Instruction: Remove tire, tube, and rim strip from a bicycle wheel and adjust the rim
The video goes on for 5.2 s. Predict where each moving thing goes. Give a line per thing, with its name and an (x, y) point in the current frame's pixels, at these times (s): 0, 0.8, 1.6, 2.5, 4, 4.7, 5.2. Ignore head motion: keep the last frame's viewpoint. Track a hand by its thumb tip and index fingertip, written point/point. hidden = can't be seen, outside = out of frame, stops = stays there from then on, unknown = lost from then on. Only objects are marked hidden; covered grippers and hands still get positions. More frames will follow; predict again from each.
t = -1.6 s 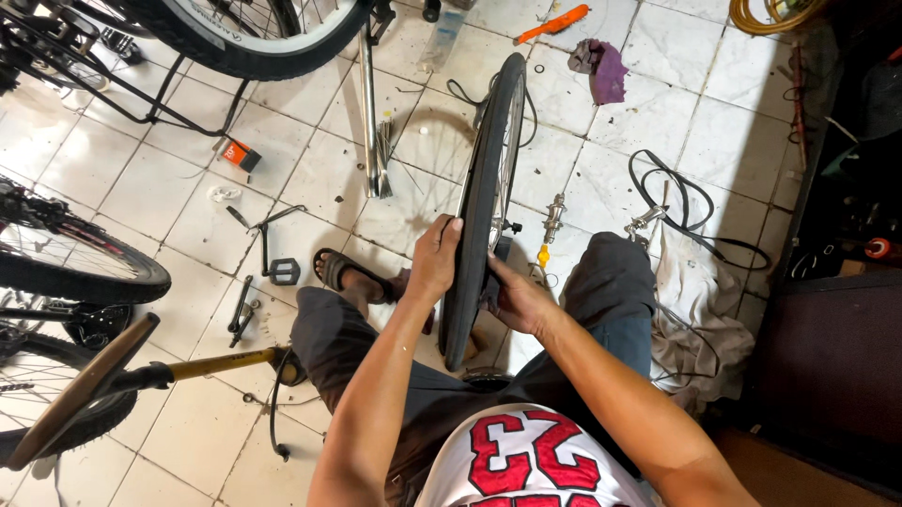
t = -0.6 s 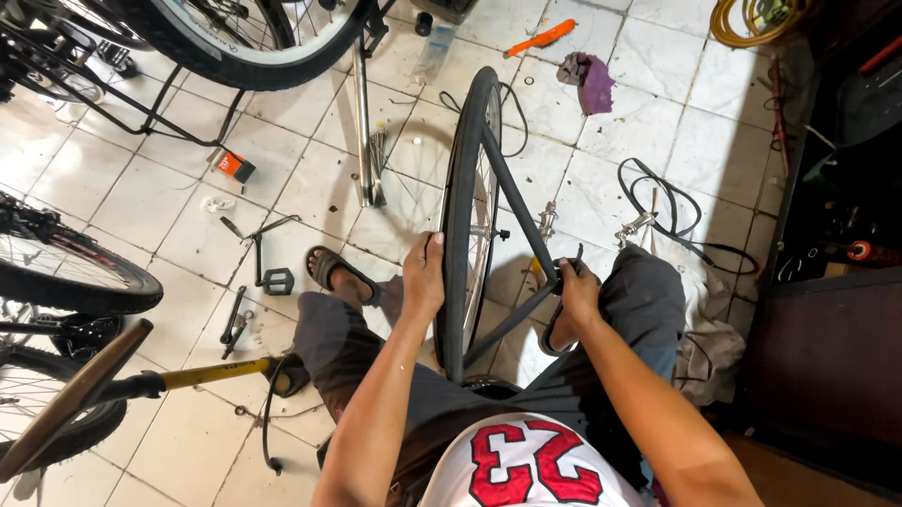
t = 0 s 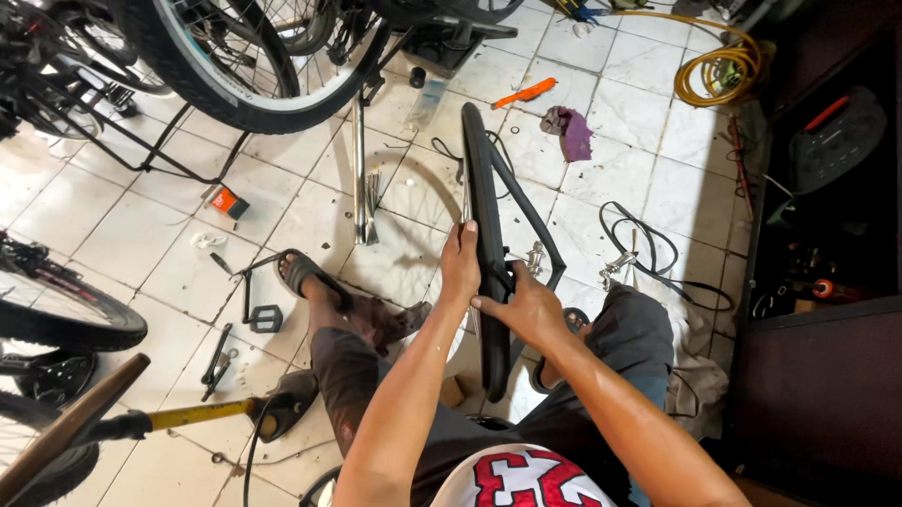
silver spoked bicycle wheel: (482, 253) (487, 257) (451, 274) (441, 266) (387, 216) (369, 210) (372, 234)
black bicycle tire: (488, 246) (508, 246) (525, 266) (522, 262) (547, 274) (543, 270) (516, 248)
black inner tube: (547, 246) (570, 245) (575, 219) (565, 252) (557, 257) (551, 240) (523, 232)
thin black rim strip: hidden hidden (425, 253) (391, 256) (342, 212) (329, 212) (351, 230)
small black hand tool: (510, 268) (557, 284) hidden hidden hidden (493, 309) (492, 292)
left hand: (473, 221)/(462, 224) (519, 258)/(492, 245) (470, 292)/(439, 285) (408, 300)/(422, 317) (352, 278)/(376, 294) (331, 279)/(347, 293) (366, 284)/(382, 289)
right hand: (475, 302)/(506, 274) (536, 291)/(556, 278) (582, 243)/(598, 251) (555, 259)/(567, 270) (481, 317)/(498, 324) (483, 312)/(495, 326) (482, 295)/(484, 304)

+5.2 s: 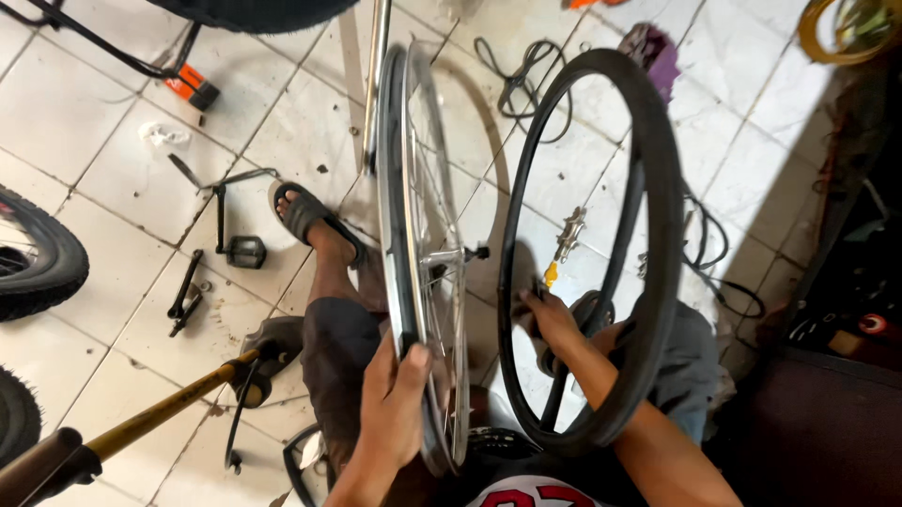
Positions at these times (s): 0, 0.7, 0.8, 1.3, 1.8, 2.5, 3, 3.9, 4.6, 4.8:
silver spoked bicycle wheel: (430, 258) (444, 298) (446, 298) (450, 307) (452, 299) (475, 289) (487, 302) (543, 335) (564, 348) (562, 351)
black bicycle tire: (589, 253) (579, 244) (578, 244) (588, 269) (637, 290) (884, 1) (689, 70) stops
black inner tube: (620, 253) (607, 302) (615, 300) (657, 285) (713, 265) outside outside stops
thin black rim strip: (399, 246) (413, 257) (417, 251) (426, 233) (424, 225) (464, 225) (486, 225) (602, 277) (589, 336) (587, 338)
small black hand tool: (538, 290) (617, 331) (651, 358) (693, 332) (816, 339) (647, 331) (583, 328) (656, 364) (646, 333) (645, 334)
left hand: (420, 349)/(437, 345) (442, 296)/(429, 273) (435, 290)/(430, 279) (447, 285)/(455, 293) (445, 290)/(430, 268) (477, 296)/(475, 279) (513, 288)/(482, 262) (559, 298)/(580, 263) (561, 368)/(575, 345) (569, 369)/(572, 349)
right hand: (526, 292)/(525, 302) (635, 330)/(606, 321) (657, 340)/(617, 334) (670, 339)/(655, 336) (799, 345)/(768, 321) outside (594, 321)/(573, 317) (634, 371)/(633, 354) (633, 339)/(649, 328) (632, 341)/(647, 329)

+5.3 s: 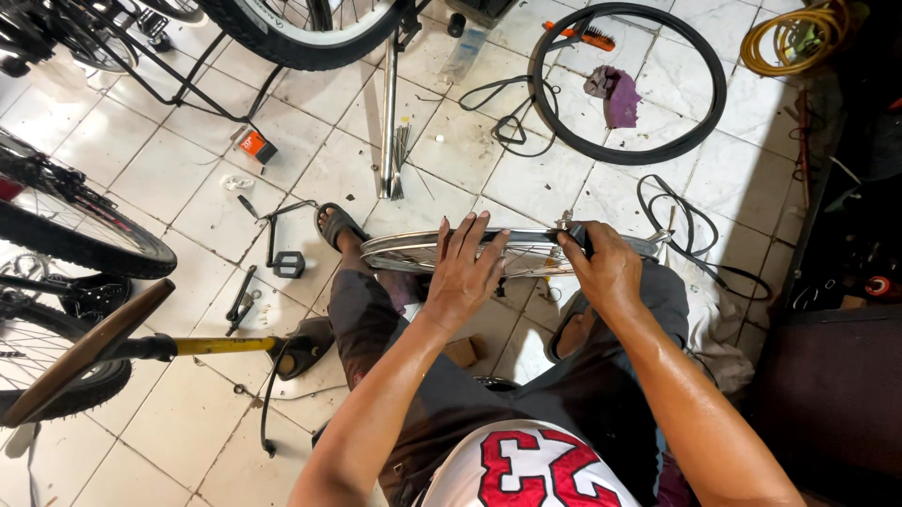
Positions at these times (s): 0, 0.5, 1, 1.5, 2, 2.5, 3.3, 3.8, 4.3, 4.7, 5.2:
thin black rim strip: (524, 237) (528, 240) (513, 243) (512, 240) (511, 247) (512, 245) (507, 237) (507, 235) (508, 237) (508, 232) (484, 225)
small black hand tool: (575, 235) (574, 243) (535, 264) (532, 256) (536, 271) (533, 252) (528, 234) (518, 245) (523, 234) (527, 228) (544, 195)
left hand: (503, 257)/(508, 233) (505, 253)/(509, 237) (506, 252)/(507, 240) (509, 257)/(512, 241) (515, 260)/(513, 246) (508, 251)/(510, 241) (507, 246)/(505, 241) (502, 245)/(504, 237) (505, 246)/(504, 231) (504, 237)/(500, 233) (475, 249)/(470, 250)
right hand: (562, 243)/(575, 234) (558, 252)/(566, 236) (529, 275)/(523, 244) (522, 270)/(527, 244) (535, 281)/(530, 249) (527, 265)/(535, 244) (526, 248)/(532, 240) (538, 239)/(533, 239) (533, 250)/(527, 227) (522, 243)/(524, 224) (524, 208)/(542, 205)

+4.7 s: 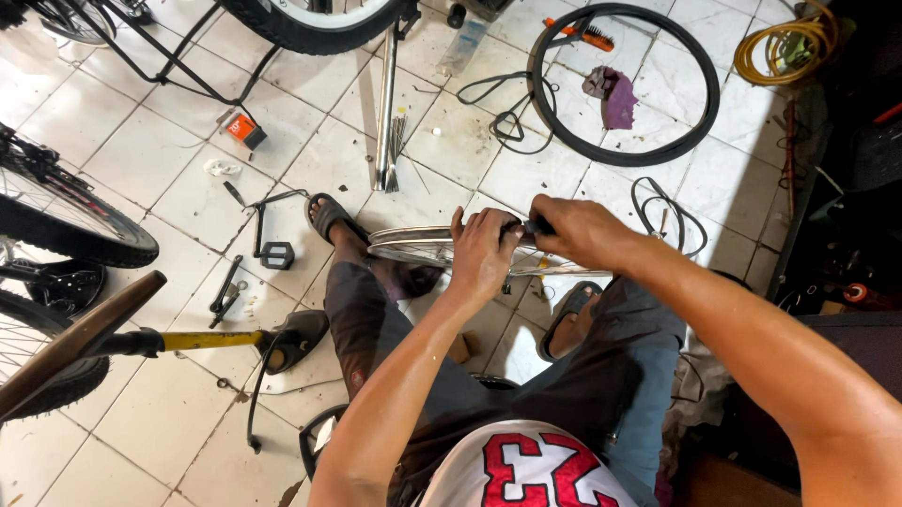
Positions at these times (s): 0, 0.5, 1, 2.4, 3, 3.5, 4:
silver spoked bicycle wheel: (510, 249) (516, 238) (479, 247) (438, 246) (432, 254) (433, 245) (438, 242)
thin black rim strip: (519, 228) (495, 220) (488, 228) (514, 266) (518, 302) (537, 339) (539, 348)
small black hand tool: (538, 225) (557, 192) (533, 253) (600, 313) (586, 313) (584, 327) (558, 345)
left hand: (514, 233)/(511, 229) (486, 245)/(480, 246) (461, 202)/(453, 202) (444, 218)/(399, 202) (476, 299)/(445, 271) (494, 291)/(470, 284) (510, 291)/(482, 281)
right hand: (534, 241)/(535, 221) (537, 205)/(554, 202) (517, 260)/(523, 259) (580, 309)/(578, 326) (564, 313)/(571, 339) (570, 324)/(569, 338) (539, 345)/(545, 353)

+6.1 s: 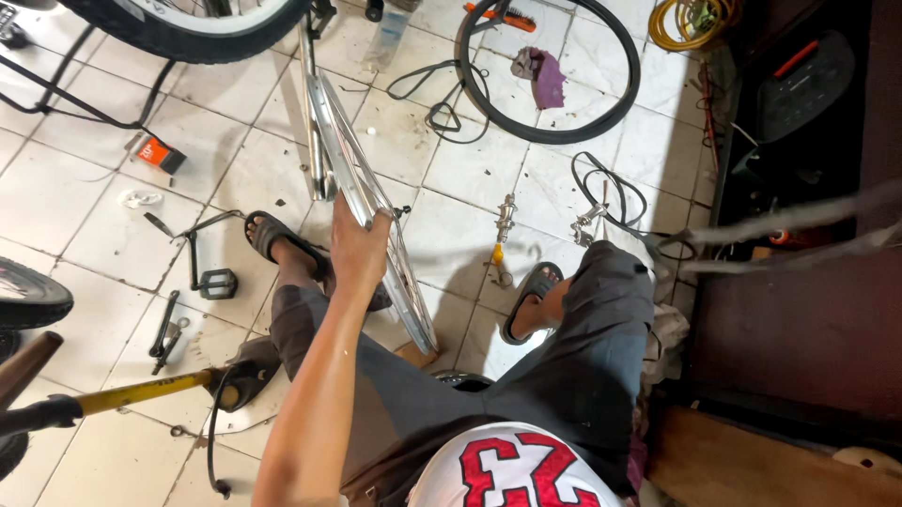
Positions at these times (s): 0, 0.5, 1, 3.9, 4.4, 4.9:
silver spoked bicycle wheel: (375, 218) (364, 215) (365, 202) (369, 169) (377, 175) (381, 187)
left hand: (382, 215)/(345, 188) (373, 231)/(338, 206) (373, 239)/(343, 218) (358, 132)/(317, 120) (395, 163)/(367, 140) (389, 162)/(361, 139)

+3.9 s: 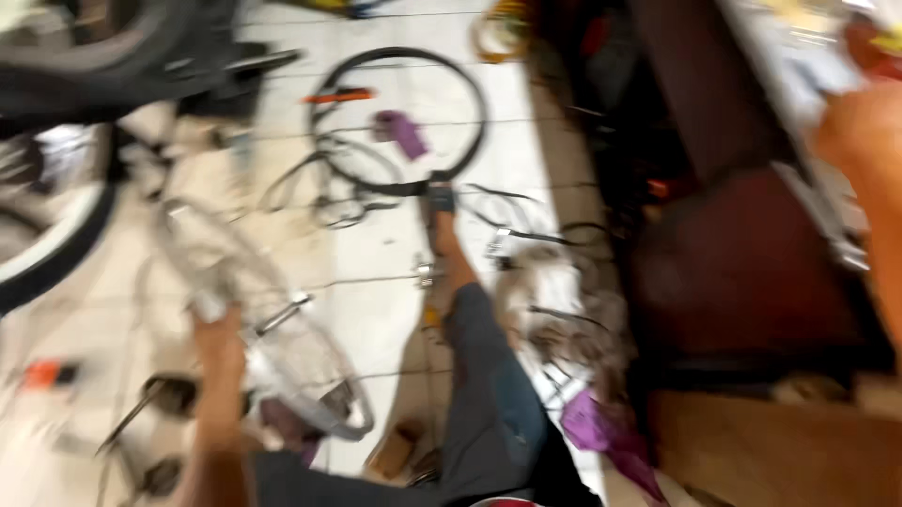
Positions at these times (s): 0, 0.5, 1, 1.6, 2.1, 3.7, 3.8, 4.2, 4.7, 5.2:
silver spoked bicycle wheel: (265, 318) (257, 344) (259, 362) (329, 341) (402, 329) (375, 350) (384, 347) (380, 353) stops
left hand: (236, 293)/(191, 299) (265, 329)/(236, 312) (251, 342)/(222, 322) outside/(165, 493) outside/(194, 500) unknown

